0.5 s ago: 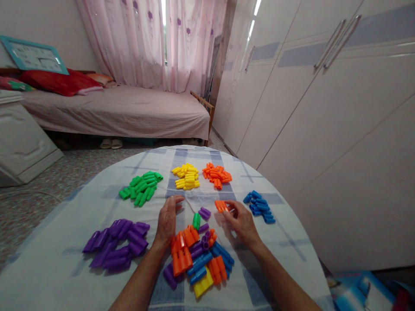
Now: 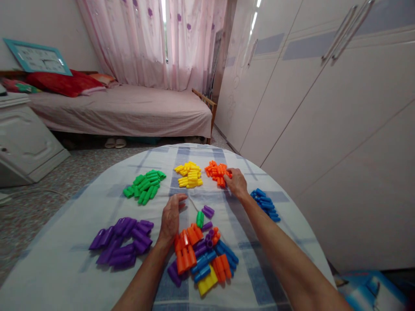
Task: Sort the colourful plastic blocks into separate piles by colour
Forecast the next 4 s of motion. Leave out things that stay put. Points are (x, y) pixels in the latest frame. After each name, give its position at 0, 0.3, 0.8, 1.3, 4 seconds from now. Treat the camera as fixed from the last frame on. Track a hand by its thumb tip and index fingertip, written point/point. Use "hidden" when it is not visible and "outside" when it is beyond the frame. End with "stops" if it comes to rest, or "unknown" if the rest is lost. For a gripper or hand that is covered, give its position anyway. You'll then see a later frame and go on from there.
orange double block: (195, 233) (195, 233) (195, 233) (196, 234) (209, 225)
left hand: (175, 196)/(186, 198) (176, 196)/(187, 198) (200, 210)/(202, 210) (199, 245)/(200, 231) (207, 225)/(208, 225)
right hand: (226, 175)/(226, 171) (216, 206)/(212, 204) (223, 205)/(217, 203) (222, 208)/(216, 204) (227, 205)/(223, 199)

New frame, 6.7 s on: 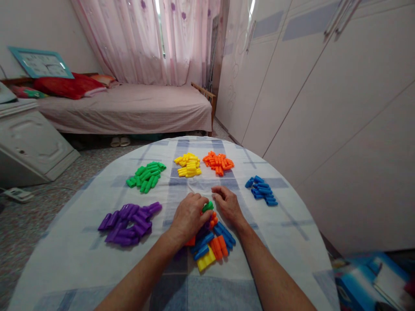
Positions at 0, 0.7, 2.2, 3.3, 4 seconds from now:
green double block: (208, 206) hidden (214, 187) (173, 171) (167, 170)
orange double block: (173, 192) (173, 192) (173, 192) (185, 192) (201, 192)
left hand: (210, 211)/(209, 207) (154, 171)/(153, 171) (213, 194)/(213, 193) (190, 194)/(188, 188) (170, 177)/(174, 175)

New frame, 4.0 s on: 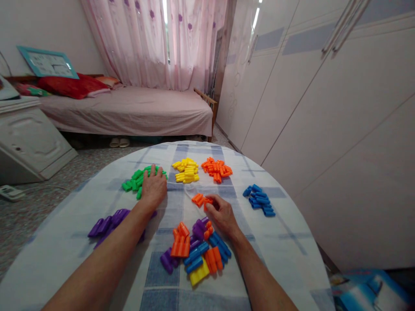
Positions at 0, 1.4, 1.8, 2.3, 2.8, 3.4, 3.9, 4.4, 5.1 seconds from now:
orange double block: (198, 200) (197, 200) (217, 174) hidden hidden hidden hidden hidden hidden
large orange block: (181, 243) (181, 243) (181, 243) (181, 243) (179, 239) (223, 179) stops
left hand: (168, 183)/(171, 180) (175, 190)/(185, 195) (176, 190)/(185, 195) (173, 189)/(184, 194) (173, 189)/(184, 195) (174, 189)/(184, 195) (174, 189)/(185, 195) (177, 191)/(185, 195) (212, 231)/(217, 223)
right hand: (209, 205)/(205, 199) (200, 195)/(199, 187) (213, 172)/(213, 165) (200, 191)/(196, 184) (178, 250)/(174, 233) (226, 182)/(224, 179) (228, 167)/(226, 165) (218, 199)/(214, 195) (219, 204)/(213, 201)

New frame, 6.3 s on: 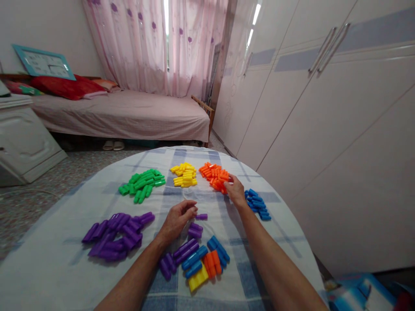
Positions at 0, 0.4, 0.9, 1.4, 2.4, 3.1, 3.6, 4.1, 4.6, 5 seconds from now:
small orange block: (229, 180) (237, 185) stops
short purple block: (195, 231) (195, 231) (195, 231) (195, 231) (149, 201) (144, 207) stops
long purple block: (186, 251) (186, 251) (186, 251) (186, 251) (186, 251) (192, 243) (190, 239) (149, 214) (137, 224) (137, 224)
purple double block: (168, 265) (168, 265) (168, 265) (168, 265) (168, 265) (168, 265) (168, 265) (168, 265) (168, 265) (163, 259)
left hand: (196, 207)/(197, 204) (200, 214)/(201, 206) (203, 217)/(204, 210) (143, 207)/(145, 210) (146, 205)/(149, 203) (187, 244)/(191, 235) (184, 238)/(190, 236) (148, 212)/(148, 213) (176, 255)/(183, 242) (154, 262)/(163, 256)
right hand: (227, 181)/(227, 173) (223, 202)/(220, 194) (225, 200)/(222, 192) (223, 201)/(221, 193) stops

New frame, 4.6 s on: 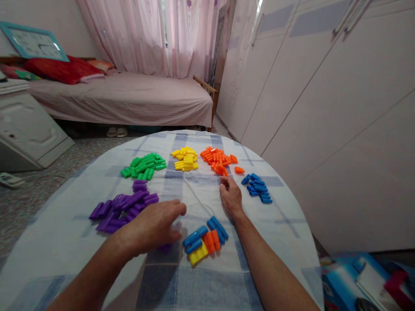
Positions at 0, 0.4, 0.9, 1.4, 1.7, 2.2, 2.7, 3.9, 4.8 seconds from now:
purple double block: (165, 247) (165, 237) (146, 195) (157, 206) stops
long blue block: (218, 230) (218, 230) (218, 230) (218, 230) (218, 230) (218, 230) (217, 230) (262, 205) (262, 205)
long blue block: (195, 239) (195, 239) (195, 239) (195, 239) (195, 239) (195, 239) (195, 239) (205, 215) (251, 195)
left hand: (176, 233)/(184, 222) (157, 239)/(165, 234) (152, 191)/(149, 182) (170, 199)/(167, 194) (210, 213)/(211, 210) (200, 201)/(204, 200) (195, 194)/(196, 192) stops
right hand: (223, 186)/(221, 178) (224, 186)/(221, 179) (224, 186)/(221, 179) (224, 186)/(220, 179) (224, 186)/(220, 179) (222, 186)/(218, 180) (214, 231)/(212, 222) (214, 219)/(207, 214) (214, 242)/(206, 222)

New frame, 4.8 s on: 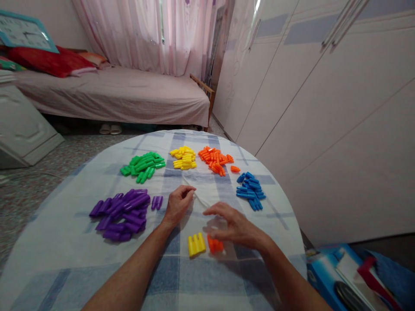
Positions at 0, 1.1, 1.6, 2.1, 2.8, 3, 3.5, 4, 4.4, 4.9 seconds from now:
yellow triple block: (196, 244) (196, 237) (175, 157) stops
orange triple block: (215, 244) (215, 244) (215, 244) (215, 244) (213, 236) (213, 225) (227, 159) hidden hidden hidden
left hand: (194, 192)/(196, 190) (190, 245)/(196, 237) (177, 162)/(175, 158) (196, 190)/(198, 184) (193, 186)/(196, 185) stops
right hand: (213, 234)/(205, 217) (223, 193)/(218, 192) (223, 193)/(218, 193) (223, 193)/(218, 193) (212, 246)/(204, 234) (211, 229)/(205, 230) (225, 163)/(224, 157) (270, 177)/(266, 175) (254, 175)/(248, 173) (250, 175)/(245, 174)

